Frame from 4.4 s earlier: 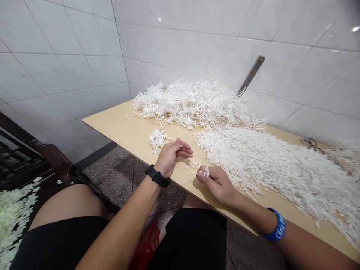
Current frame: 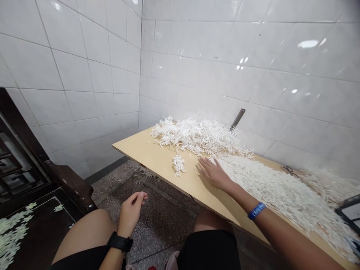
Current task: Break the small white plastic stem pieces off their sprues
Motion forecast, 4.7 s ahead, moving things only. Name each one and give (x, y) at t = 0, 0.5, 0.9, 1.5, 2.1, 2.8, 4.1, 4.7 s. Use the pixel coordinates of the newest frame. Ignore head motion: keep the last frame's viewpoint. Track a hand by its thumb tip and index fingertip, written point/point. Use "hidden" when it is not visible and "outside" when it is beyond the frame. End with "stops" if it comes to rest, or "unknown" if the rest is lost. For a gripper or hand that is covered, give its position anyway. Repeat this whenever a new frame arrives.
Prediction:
small white plastic stem cluster: hidden hidden hidden (196, 163) (172, 212) (164, 222) (168, 211) (167, 216)
left hand: (143, 192)/(146, 196) (141, 193)/(143, 197) (138, 198)/(141, 202) (149, 198)/(151, 203) (168, 209)/(169, 205) (163, 204)/(160, 209) (169, 211)/(170, 206) (175, 217)/(177, 216)
right hand: (201, 170)/(198, 161) (190, 160)/(189, 157) (192, 164)/(190, 162) (195, 155)/(190, 157) (175, 201)/(170, 192) (164, 219)/(163, 225) (174, 212)/(172, 215) (171, 219)/(168, 223)

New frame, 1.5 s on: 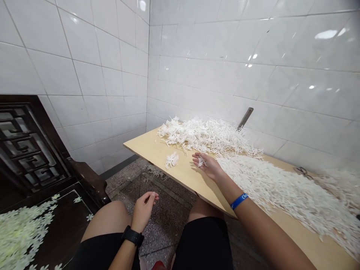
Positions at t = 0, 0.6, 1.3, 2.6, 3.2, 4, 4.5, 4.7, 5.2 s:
small white plastic stem cluster: (201, 161) (178, 206) (170, 215) (174, 206) (173, 210) (165, 200) (172, 206) (171, 208) (154, 196)
left hand: (156, 192)/(158, 197) (173, 203)/(175, 200) (169, 199)/(167, 204) (175, 205)/(176, 202) (181, 212)/(183, 212) (168, 200)/(175, 194) (176, 208)/(183, 207) (176, 208)/(183, 210) (159, 193)/(162, 199)
right hand: (200, 154)/(196, 155) (180, 196)/(175, 187) (170, 213)/(170, 219) (179, 207)/(178, 210) (177, 213)/(174, 217) (186, 200)/(181, 209) (170, 218)/(166, 228) (168, 218)/(167, 231) (169, 223)/(165, 233)

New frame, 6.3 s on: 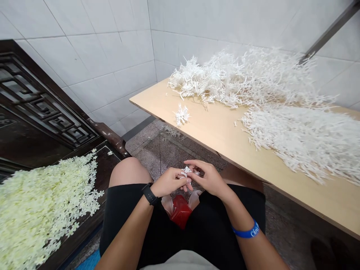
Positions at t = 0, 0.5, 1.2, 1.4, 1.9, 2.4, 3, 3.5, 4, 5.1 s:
small white plastic stem cluster: (187, 172) (189, 168) (187, 172) (187, 175) (187, 174) (185, 173) (170, 160) (178, 161) (176, 162) (193, 173)
left hand: (193, 181)/(193, 187) (188, 167)/(187, 175) (189, 169)/(197, 165) (191, 172)/(199, 166) (191, 173)/(202, 171) (190, 171)/(200, 170) (174, 154)/(180, 155) (179, 159)/(188, 151) (179, 159)/(185, 165) (192, 177)/(193, 182)
right hand: (190, 172)/(184, 166) (192, 164)/(192, 166) (190, 166)/(185, 173) (189, 177)/(184, 180) (188, 182)/(181, 184) (185, 177)/(181, 184) (202, 170)/(192, 173) (242, 142)/(235, 145) (178, 179)/(183, 191) (196, 175)/(190, 179)

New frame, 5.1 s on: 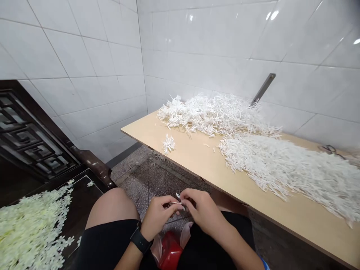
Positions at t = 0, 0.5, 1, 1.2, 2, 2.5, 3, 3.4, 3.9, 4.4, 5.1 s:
branched white plastic stem cluster: (168, 143) (168, 143) (168, 173) (170, 190) (181, 192) (184, 193) (180, 200) (176, 199) (181, 200) (187, 197) (211, 199)
left hand: (181, 205)/(181, 211) (173, 194)/(176, 201) (164, 192)/(157, 172) (176, 201)/(167, 175) (172, 191)/(173, 179) (186, 219)/(174, 180) (174, 191)/(183, 199) (172, 190)/(180, 198) (173, 190)/(183, 193) (163, 187)/(168, 183) (229, 155)/(236, 148)
right hand: (184, 204)/(178, 208) (182, 144)/(184, 134) (171, 173)/(173, 175) (173, 192)/(176, 192) (173, 196)/(172, 202) (177, 193)/(177, 199) (171, 201)/(172, 213) (171, 203)/(173, 215) (170, 202)/(171, 216) (176, 199)/(173, 214) (198, 191)/(191, 196)

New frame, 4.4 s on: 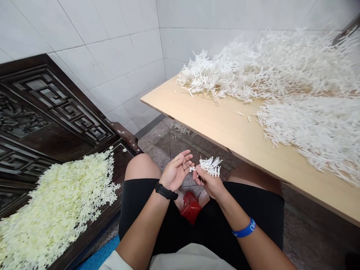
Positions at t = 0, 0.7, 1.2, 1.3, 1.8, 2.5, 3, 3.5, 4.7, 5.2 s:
branched white plastic stem cluster: (209, 167) (238, 171) (245, 171) (243, 172) (247, 171) (242, 167) (244, 167) (230, 172) (220, 171) (218, 176)
left hand: (184, 156)/(189, 152) (274, 123)/(289, 112) (235, 172)/(237, 150) (226, 163)/(232, 159) (230, 132)/(225, 128) (259, 115)/(259, 120) (241, 122)/(244, 120) (210, 166)/(209, 169) (202, 165)/(206, 166) (212, 108)/(207, 116)
right hand: (197, 167)/(194, 179) (223, 161)/(214, 166) (229, 158)/(220, 172) (225, 160)/(218, 176) (229, 162)/(217, 171) (231, 158)/(217, 167) (231, 160)/(219, 166) (214, 172)/(210, 189) (205, 168)/(210, 180) (203, 176)/(203, 186)

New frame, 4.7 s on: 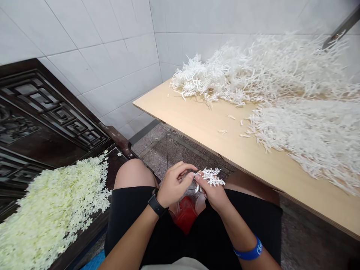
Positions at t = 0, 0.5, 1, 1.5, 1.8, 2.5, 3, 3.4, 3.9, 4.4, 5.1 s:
branched white plastic stem cluster: (210, 178) (208, 183) (213, 181) (197, 180) (195, 173) (194, 176) (198, 174) (198, 176) (209, 184) (275, 109) (262, 137)
left hand: (192, 172)/(197, 173) (193, 116)/(190, 123) (234, 122)/(236, 134) unknown
right hand: (196, 174)/(201, 187) (192, 184)/(193, 194) (199, 178)/(192, 179) (184, 197)/(181, 200) (191, 177)/(186, 187) (188, 177)/(186, 189) (195, 170)/(187, 183) (194, 171)/(190, 187) (203, 173)/(195, 192) (261, 105)/(257, 110) (259, 134)/(255, 156)

